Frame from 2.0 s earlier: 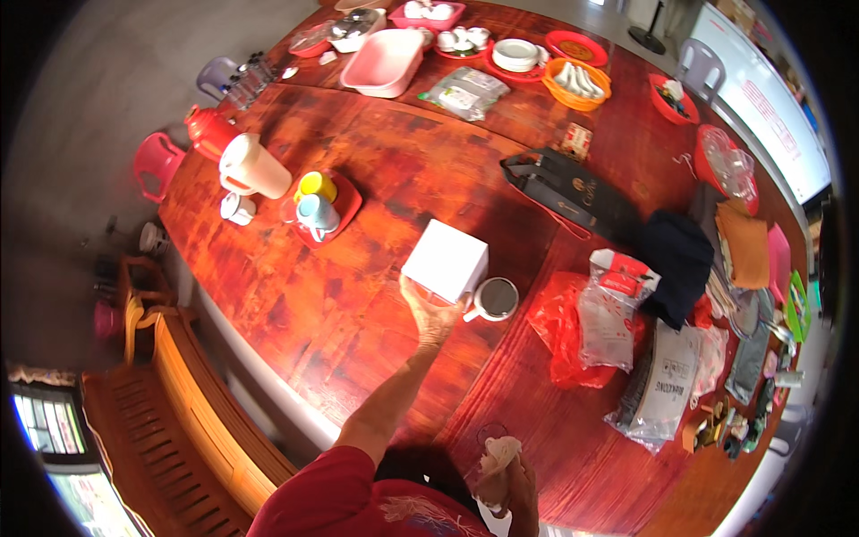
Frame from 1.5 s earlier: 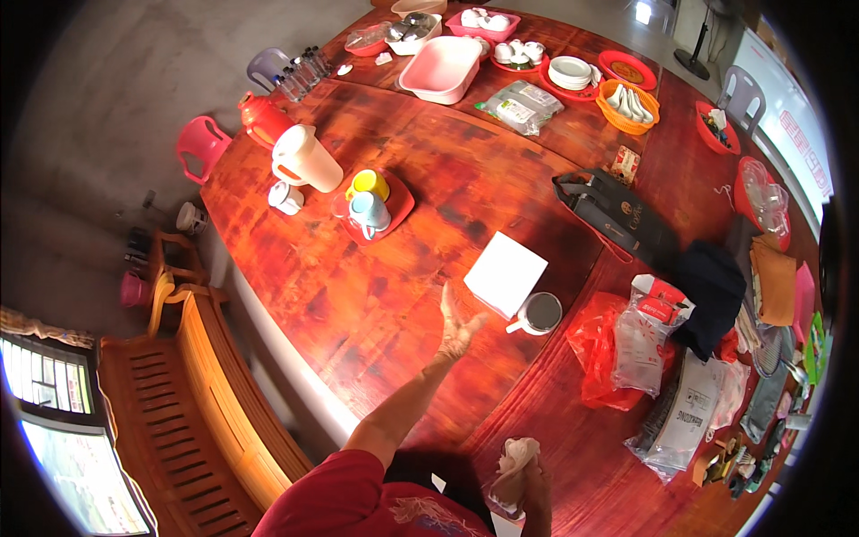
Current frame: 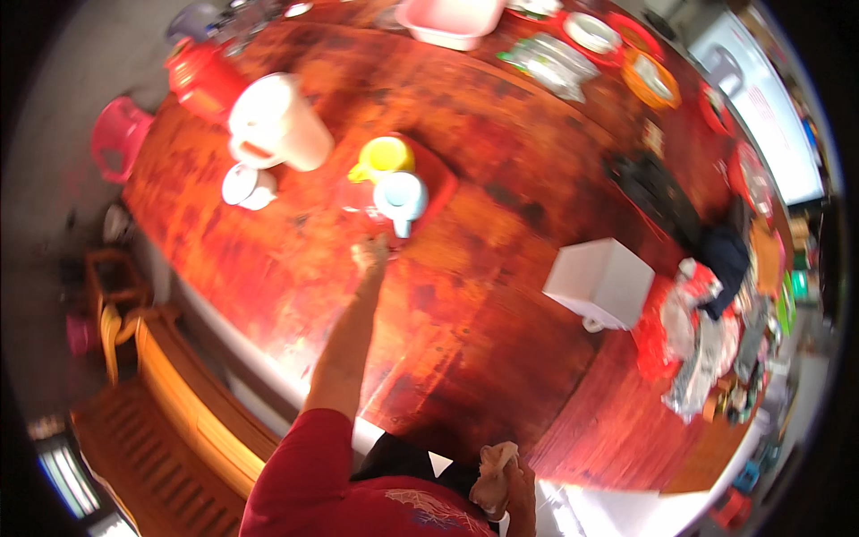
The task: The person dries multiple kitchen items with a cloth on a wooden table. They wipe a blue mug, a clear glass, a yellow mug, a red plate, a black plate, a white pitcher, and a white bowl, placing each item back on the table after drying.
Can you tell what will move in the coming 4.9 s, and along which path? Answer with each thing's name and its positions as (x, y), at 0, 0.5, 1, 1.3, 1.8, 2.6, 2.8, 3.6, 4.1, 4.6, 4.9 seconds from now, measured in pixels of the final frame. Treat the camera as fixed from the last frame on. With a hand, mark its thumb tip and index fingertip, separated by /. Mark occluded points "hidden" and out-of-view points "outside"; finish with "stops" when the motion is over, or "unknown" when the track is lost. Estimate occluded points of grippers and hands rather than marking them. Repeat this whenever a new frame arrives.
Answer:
light blue mug: (400, 197) (426, 244) (422, 299) (418, 302) (424, 287) (548, 439) (505, 504) outside outside outside outside
clear glass mug: (357, 196) (379, 240) (378, 287) stops
yellow mug: (385, 160) (405, 201) (408, 250) stops
red square plate: (415, 184) (425, 223) (426, 273) (418, 283) stops
off-white drying cloth: (494, 477) (489, 471) (479, 474) (475, 472) (484, 480) (523, 458) (533, 449) outside outside outside outside
left hand: (380, 235)/(378, 243) (399, 276)/(395, 280) (397, 324)/(389, 326) (420, 321)/(373, 294) (430, 301)/(409, 256) (502, 451)/(492, 425) (512, 503)/(511, 472) outside outside/(535, 529) outside outside
right hand: (509, 459)/(498, 455) (505, 452)/(495, 446) (494, 458)/(484, 451) (490, 458)/(478, 449) (500, 468)/(488, 461) (487, 481)/(503, 472) (533, 460)/(535, 439) outside/(559, 519) outside outside outside/(555, 534)

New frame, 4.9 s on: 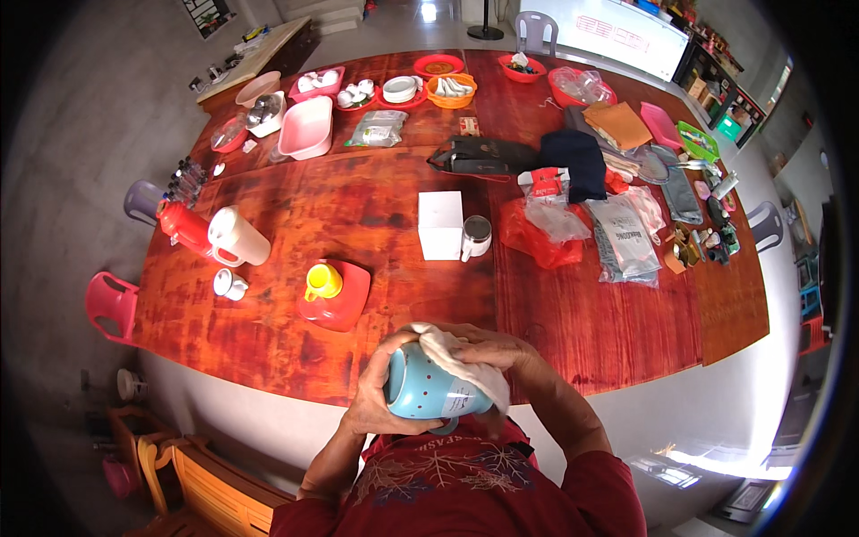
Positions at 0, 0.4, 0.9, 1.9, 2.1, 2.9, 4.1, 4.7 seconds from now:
light blue mug: (432, 384) (412, 335) (418, 369) (370, 329) (403, 346) (387, 348) (361, 335) (385, 336)
off-white drying cloth: (463, 362) (449, 345) (430, 328) (419, 347) (446, 345) (416, 316) (411, 323) (424, 321)
left hand: (438, 419)/(415, 334) (430, 351)/(393, 307) (423, 373)/(393, 333) (333, 335)/(330, 299) (387, 366)/(366, 314) (415, 385)/(377, 311) (339, 356)/(352, 318) (389, 351)/(366, 321)
right hand: (455, 363)/(425, 329) (434, 355)/(438, 299) (422, 309)/(404, 302) (404, 364)/(416, 300) (446, 308)/(411, 315) (415, 338)/(405, 300) (403, 368)/(402, 316) (426, 312)/(425, 291)

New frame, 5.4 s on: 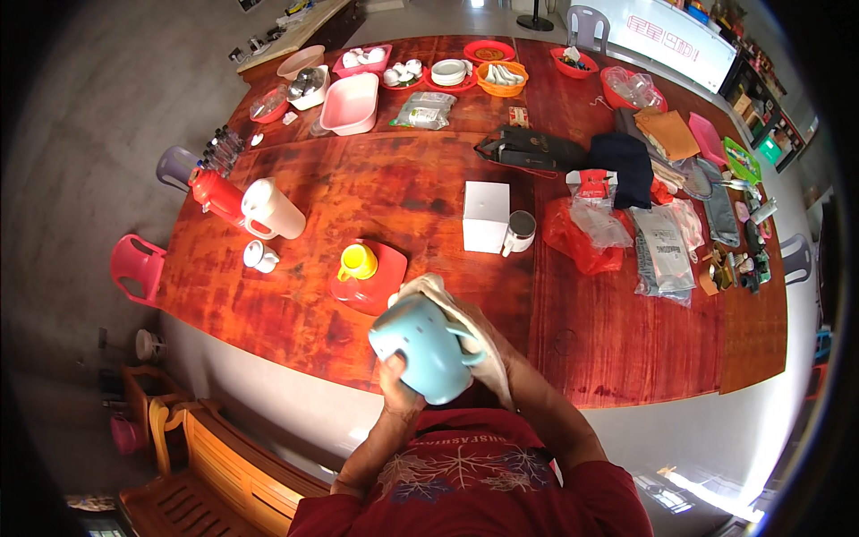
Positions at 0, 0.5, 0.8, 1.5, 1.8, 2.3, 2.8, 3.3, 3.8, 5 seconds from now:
light blue mug: (423, 348) (409, 330) (397, 333) (410, 330) (423, 339) (437, 391) (408, 334) (433, 357) (420, 331) (428, 300)
off-white drying cloth: (467, 329) (470, 368) (457, 333) (461, 358) (480, 328) (442, 340) (466, 343) (463, 324) (454, 381) (439, 346)
left hand: (396, 360)/(412, 320) (379, 330)/(401, 305) (399, 347)/(374, 315) (417, 351)/(396, 315) (405, 372)/(376, 312) (449, 403)/(444, 356) (434, 365)/(394, 311) (436, 393)/(415, 334) (447, 359)/(389, 334) (427, 324)/(436, 330)
right hand: (427, 326)/(410, 297) (469, 347)/(457, 324) (449, 352)/(453, 315) (440, 362)/(449, 315) (460, 352)/(462, 299) (442, 372)/(433, 343) (441, 382)/(448, 328) (466, 293)/(426, 298) (469, 315)/(433, 313) (444, 334)/(431, 335)

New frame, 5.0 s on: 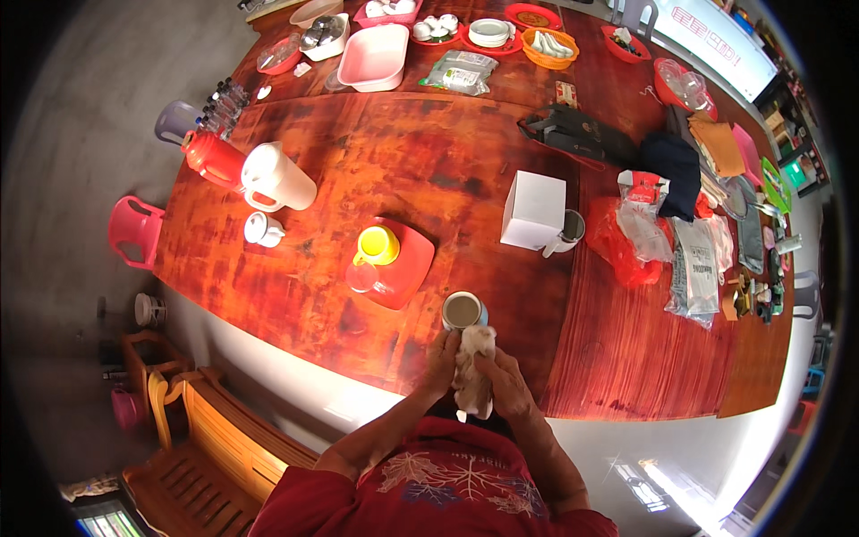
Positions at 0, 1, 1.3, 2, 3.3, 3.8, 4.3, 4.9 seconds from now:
light blue mug: (463, 313) (483, 218) stops
clear glass mug: (361, 277) (361, 277) (361, 277) (364, 280) (370, 364) (383, 413) (386, 383) (397, 448)
off-white drying cloth: (474, 371) (531, 379) (531, 381) (483, 397) (399, 326) (428, 365) (406, 352) (435, 402)
left hand: (455, 332)/(464, 337) (480, 234)/(487, 236) (489, 227)/(486, 231) (390, 279)/(343, 281) (416, 379)/(381, 325) (415, 412)/(412, 368) (418, 404)/(399, 333) (420, 457)/(428, 415)
right hand: (481, 359)/(465, 355) (545, 365)/(534, 361) (546, 364)/(534, 358) (500, 378)/(490, 373) (397, 345)/(399, 318) (421, 345)/(411, 334) (402, 375)/(415, 348) (399, 377)/(398, 365)

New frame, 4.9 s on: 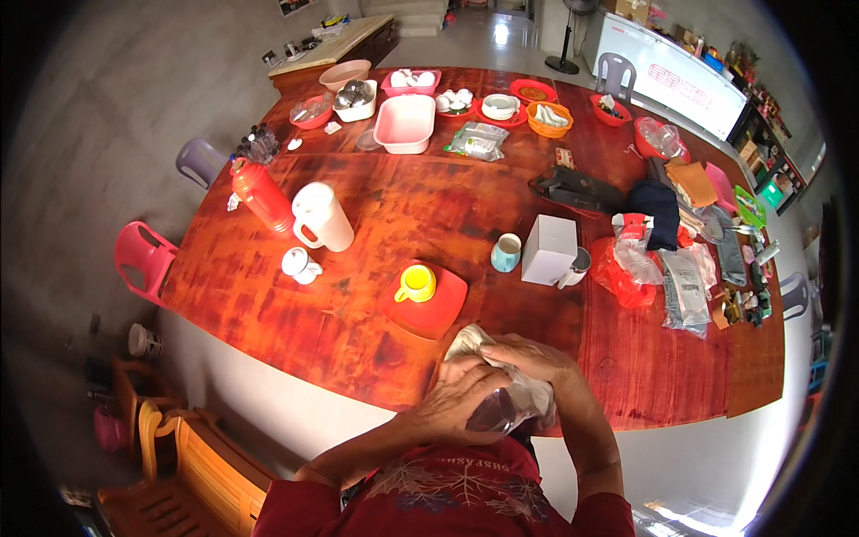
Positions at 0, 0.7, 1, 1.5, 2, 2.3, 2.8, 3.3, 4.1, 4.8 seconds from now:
clear glass mug: (494, 407) (488, 336) (462, 299) (446, 324) (470, 343) (461, 332) (452, 341) (459, 336) (452, 316) (463, 339)
off-white drying cloth: (510, 376) (518, 350) (475, 368) (488, 344) (512, 344) (498, 377) (475, 371) (497, 339) (486, 342) (500, 339)
left hand: (498, 434)/(511, 380) (492, 356)/(483, 309) (455, 308)/(448, 284) (438, 332)/(452, 300) (473, 362)/(465, 305) (469, 350)/(440, 299) (458, 342)/(456, 310) (474, 348)/(468, 312) (456, 328)/(455, 317) (471, 350)/(467, 322)
right hand: (485, 350)/(470, 355) (547, 338)/(527, 316) (490, 392)/(495, 358) (490, 379)/(494, 340) (498, 340)/(513, 306) (496, 370)/(503, 342) (471, 392)/(473, 362) (481, 351)/(498, 325) (484, 366)/(496, 337) (488, 332)/(503, 322)

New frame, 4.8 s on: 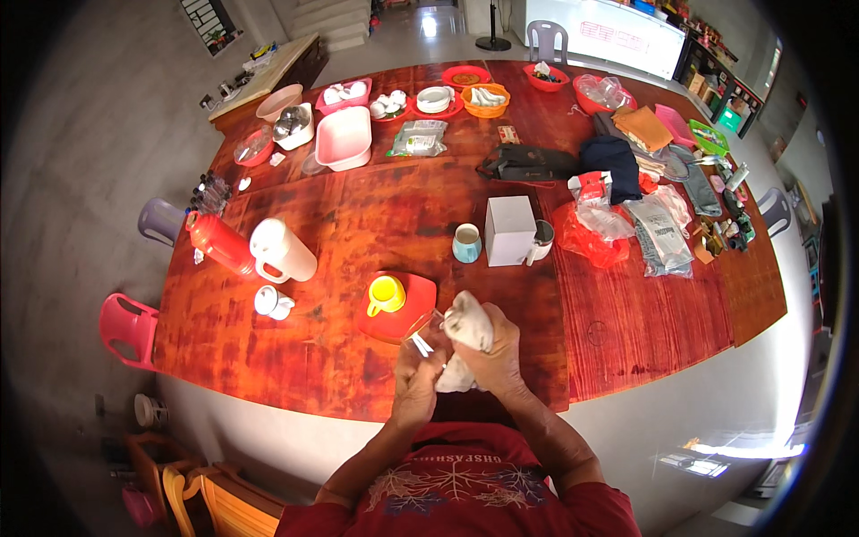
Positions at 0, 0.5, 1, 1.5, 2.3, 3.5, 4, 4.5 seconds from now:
clear glass mug: (428, 344) (436, 358) (434, 348) (413, 324) (453, 374) (456, 357) (441, 300) (430, 261)
off-white drying cloth: (464, 336) (480, 352) (461, 354) (424, 392) (470, 345) (486, 374) (534, 369) (547, 351)
left hand: (438, 352)/(430, 325) (418, 341)/(436, 325) (424, 356)/(420, 326) (376, 322)/(392, 313) (479, 394)/(454, 341) (456, 346)/(457, 345) (453, 297)/(431, 296) (442, 256)/(418, 264)
right hand: (451, 332)/(463, 318) (469, 363)/(473, 327) (460, 315)/(443, 325) (433, 373)/(429, 362) (454, 314)/(445, 312) (488, 357)/(481, 353) (537, 351)/(528, 354) (549, 332)/(540, 335)

